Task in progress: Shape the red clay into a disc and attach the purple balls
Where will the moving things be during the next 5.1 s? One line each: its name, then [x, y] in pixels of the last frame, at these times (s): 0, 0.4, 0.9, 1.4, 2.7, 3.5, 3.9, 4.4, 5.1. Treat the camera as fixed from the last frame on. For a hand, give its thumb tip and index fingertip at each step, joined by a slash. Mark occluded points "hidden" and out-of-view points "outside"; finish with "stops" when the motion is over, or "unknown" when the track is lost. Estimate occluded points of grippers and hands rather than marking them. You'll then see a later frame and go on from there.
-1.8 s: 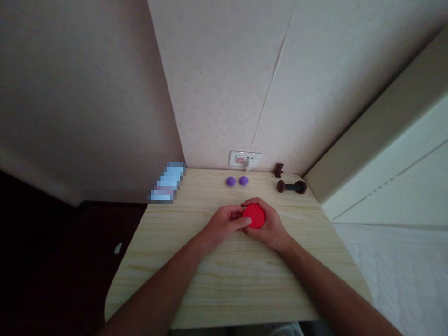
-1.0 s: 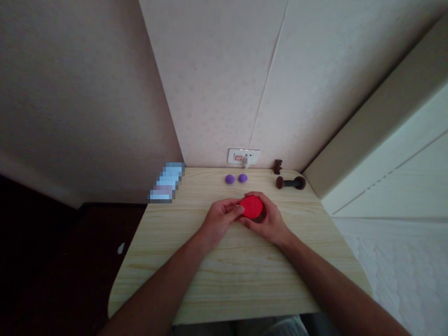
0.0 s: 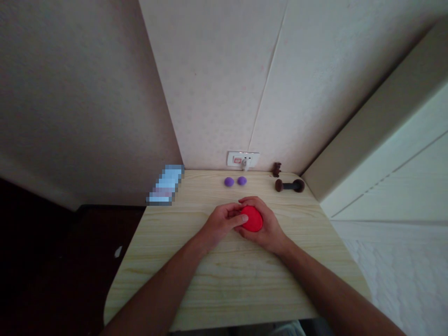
red clay disc: [251, 218] [253, 216] [251, 220] [252, 217] [246, 219] [252, 218] [239, 207] [245, 222] [248, 222]
left hand: [251, 219]/[251, 211] [251, 218]/[250, 215] [248, 218]/[251, 215] [253, 223]/[253, 215] [244, 214]/[247, 218] [256, 228]/[253, 227] [237, 201]/[240, 204] [251, 214]/[247, 219] [253, 224]/[252, 227]
right hand: [239, 229]/[241, 208] [241, 225]/[245, 205] [237, 238]/[240, 206] [240, 226]/[244, 208] [239, 238]/[242, 208] [240, 231]/[242, 209] [240, 222]/[244, 199] [233, 241]/[236, 202] [237, 236]/[237, 203]

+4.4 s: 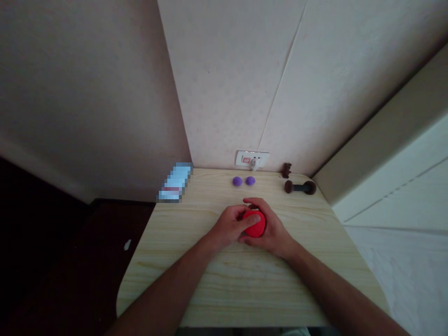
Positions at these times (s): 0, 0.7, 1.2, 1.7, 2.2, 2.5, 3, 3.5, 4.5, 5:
red clay disc: [254, 223] [258, 223] [266, 215] [262, 217] [261, 220] [258, 219] [265, 217] [264, 218] [263, 216] [252, 222]
left hand: [261, 215]/[256, 220] [263, 225]/[262, 228] [255, 210]/[257, 217] [261, 217]/[260, 218] [259, 214]/[259, 214] [257, 213]/[259, 212] [264, 223]/[261, 220] [262, 222]/[261, 220] [257, 217]/[258, 215] [254, 208]/[254, 218]
right hand: [242, 241]/[246, 202] [246, 237]/[246, 203] [249, 222]/[255, 207] [247, 227]/[252, 207] [245, 226]/[249, 212] [243, 232]/[248, 202] [251, 225]/[256, 208] [251, 224]/[256, 208] [248, 225]/[254, 205] [243, 238]/[252, 204]

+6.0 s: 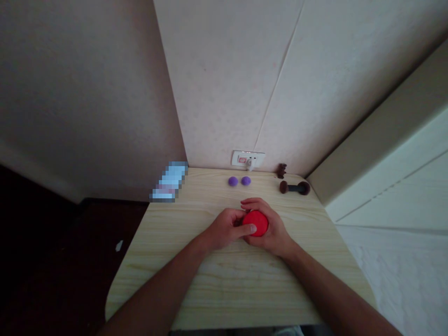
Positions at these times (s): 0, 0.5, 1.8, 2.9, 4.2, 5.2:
left hand: [258, 230]/[253, 232] [253, 216]/[253, 218] [258, 234]/[254, 234] [256, 220]/[254, 226] [256, 220]/[254, 226] [259, 226]/[254, 227]
right hand: [243, 236]/[243, 210] [244, 228]/[250, 208] [241, 248]/[243, 214] [246, 227]/[251, 210] [239, 233]/[241, 214] [243, 232]/[241, 215]

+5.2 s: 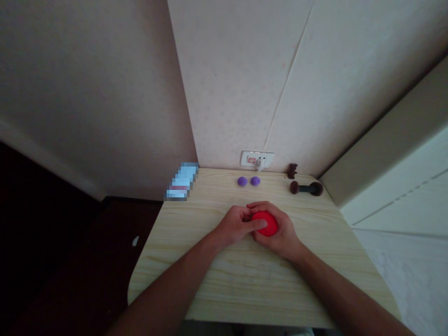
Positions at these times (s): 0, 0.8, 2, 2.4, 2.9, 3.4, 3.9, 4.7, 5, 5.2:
red clay disc: [265, 223] [264, 220] [270, 223] [272, 218] [274, 218] [261, 225] [267, 219] [269, 221] [274, 217] [269, 217]
left hand: [270, 225]/[264, 227] [265, 218]/[263, 221] [266, 220]/[265, 224] [256, 206]/[260, 214] [263, 215]/[263, 221] [262, 211]/[262, 220] [268, 222]/[263, 227] [260, 213]/[259, 224] [253, 204]/[257, 212] [262, 213]/[262, 221]
right hand: [254, 230]/[252, 214] [251, 233]/[259, 209] [252, 232]/[254, 211] [256, 223]/[262, 211] [257, 223]/[263, 211] [250, 239]/[255, 207] [255, 227]/[257, 210] [255, 229]/[257, 212] [258, 223]/[262, 210] [254, 225]/[258, 208]

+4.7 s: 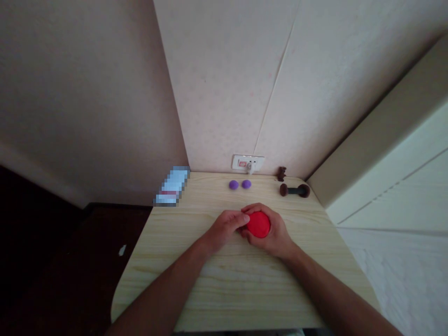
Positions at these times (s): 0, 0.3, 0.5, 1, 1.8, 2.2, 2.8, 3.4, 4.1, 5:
red clay disc: [258, 224] [263, 220] [259, 221] [253, 223] [246, 226] [242, 218] [221, 216] [211, 217] [225, 202] [216, 198]
left hand: [250, 217]/[249, 227] [243, 208]/[248, 216] [251, 217]/[252, 225] [256, 223]/[255, 220] [256, 222]/[255, 223] [248, 213]/[248, 215] [226, 195]/[222, 212] [217, 194]/[213, 215] [223, 196]/[227, 195] [216, 191]/[217, 190]
right hand: [245, 233]/[247, 216] [248, 227]/[251, 213] [244, 229]/[248, 212] [240, 232]/[242, 208] [235, 247]/[237, 205] [243, 229]/[245, 200] [245, 225]/[243, 206] [245, 222]/[242, 211] [256, 204]/[255, 198] [244, 188]/[245, 177]

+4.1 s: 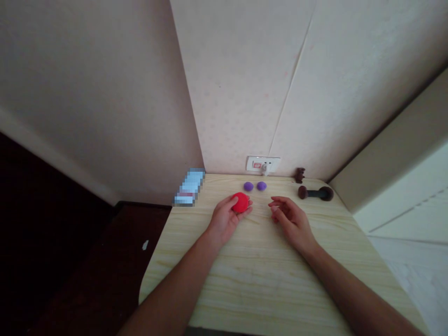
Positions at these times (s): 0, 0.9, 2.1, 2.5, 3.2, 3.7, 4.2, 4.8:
red clay disc: [240, 203] [231, 198] [248, 196] stops
purple clay ball: [262, 187] [260, 186] [255, 194] [253, 197] [249, 198] [250, 198] [250, 199] [248, 202]
left hand: [238, 196]/[242, 195] [231, 191]/[233, 190] [248, 196]/[248, 189] [249, 197]/[250, 190] [253, 201]/[249, 190] stops
right hand: [273, 205]/[271, 199] [259, 189]/[260, 177] [254, 202]/[255, 192] [253, 203]/[251, 194] [251, 204]/[248, 196] [250, 206]/[249, 195] stops

